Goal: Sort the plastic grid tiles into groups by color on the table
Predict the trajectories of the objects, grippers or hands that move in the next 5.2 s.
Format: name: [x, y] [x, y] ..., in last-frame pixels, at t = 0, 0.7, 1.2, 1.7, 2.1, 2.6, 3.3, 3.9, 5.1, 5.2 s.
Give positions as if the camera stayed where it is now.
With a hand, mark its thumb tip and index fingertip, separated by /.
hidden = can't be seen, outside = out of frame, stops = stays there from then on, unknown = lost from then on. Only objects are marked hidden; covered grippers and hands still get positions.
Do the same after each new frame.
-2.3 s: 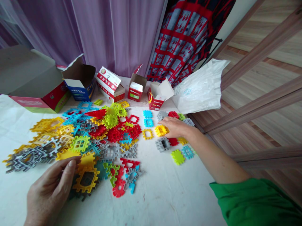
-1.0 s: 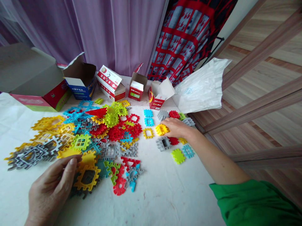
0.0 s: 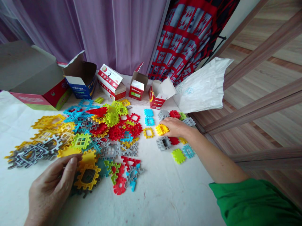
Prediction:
left hand: [77, 163]/[79, 158] [77, 163]/[79, 158] [78, 161]/[79, 157] [77, 161]/[79, 156] [76, 160]/[79, 156] [76, 159]/[78, 155] [83, 169]/[85, 160] [87, 182]/[84, 166] [95, 182]/[92, 164] [95, 184]/[93, 165]
right hand: [164, 136]/[160, 127] [169, 133]/[163, 123] [176, 129]/[171, 124] [171, 128]/[167, 124] [170, 128]/[166, 124] [176, 129]/[170, 122] [142, 163]/[136, 158] [138, 165]/[133, 160] [139, 161]/[130, 160] [140, 161]/[132, 161]

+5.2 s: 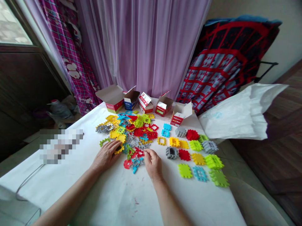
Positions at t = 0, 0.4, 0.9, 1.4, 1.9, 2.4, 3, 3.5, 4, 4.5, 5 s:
yellow square frame tile: [118, 148] [115, 149] [113, 143] [122, 139] [125, 139] [127, 140] [172, 136] [176, 140] stops
left hand: [120, 152]/[122, 143] [118, 151]/[119, 146] [117, 137]/[118, 134] [119, 135]/[124, 129] [108, 130]/[112, 127] stops
right hand: [147, 153]/[142, 151] [145, 155]/[141, 154] [144, 156]/[140, 155] [145, 154]/[142, 153] [132, 145]/[131, 140] [126, 145]/[130, 137] [169, 139]/[178, 135] [174, 142]/[183, 138] [173, 142]/[182, 138] [175, 142]/[183, 137] [173, 144]/[180, 139]

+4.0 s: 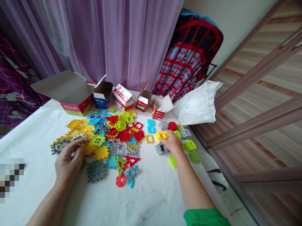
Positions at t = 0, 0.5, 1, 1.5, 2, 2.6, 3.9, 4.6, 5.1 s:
left hand: [81, 146]/[84, 141] [81, 146]/[83, 141] [81, 146]/[83, 141] [81, 146]/[84, 141] [81, 146]/[84, 141] [80, 146]/[84, 141] [81, 146]/[84, 140] [59, 146]/[62, 141] [61, 146]/[66, 141]
right hand: [160, 138]/[166, 132] [162, 138]/[167, 131] [161, 140]/[165, 134] [161, 140]/[165, 134] [160, 140]/[165, 135] [173, 132]/[171, 131] [170, 136]/[167, 134] [126, 147]/[122, 145] [103, 158]/[102, 157]

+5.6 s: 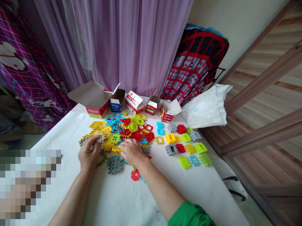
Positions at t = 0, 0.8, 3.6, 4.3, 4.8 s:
solid yellow square tile: [117, 149] [129, 148] hidden hidden hidden
left hand: [97, 142]/[100, 138] [123, 148]/[123, 150] [119, 152]/[117, 147] stops
right hand: [120, 152]/[120, 152] [131, 154]/[131, 141] [184, 139]/[181, 140] [184, 140]/[179, 138] [184, 140]/[179, 138]

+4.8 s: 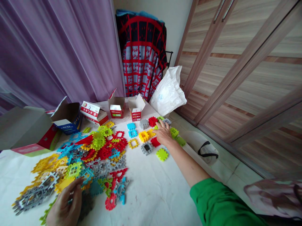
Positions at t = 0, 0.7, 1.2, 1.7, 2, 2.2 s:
solid yellow square tile: [65, 183] [65, 183] [65, 183] [65, 183] [70, 186] [66, 185]
left hand: [80, 190]/[80, 182] [79, 189]/[80, 183] [61, 197]/[65, 190] [58, 198]/[58, 190] [71, 194]/[70, 190] [64, 195]/[65, 195]
right hand: [157, 134]/[152, 133] [157, 134]/[153, 132] [143, 147]/[138, 145] [119, 179]/[111, 181] stops

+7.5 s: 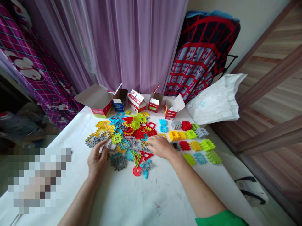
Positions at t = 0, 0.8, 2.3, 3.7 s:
gray square grid tile: [118, 161] [119, 161] [118, 147] [118, 146]
red round gear tile: [137, 171] [141, 155] stops
left hand: [106, 146]/[107, 142] [125, 171]/[119, 146] [118, 149]/[118, 142] [119, 151]/[118, 145]
right hand: [148, 147]/[145, 146] [137, 150]/[140, 138] [145, 148]/[146, 142] [142, 148]/[146, 142]

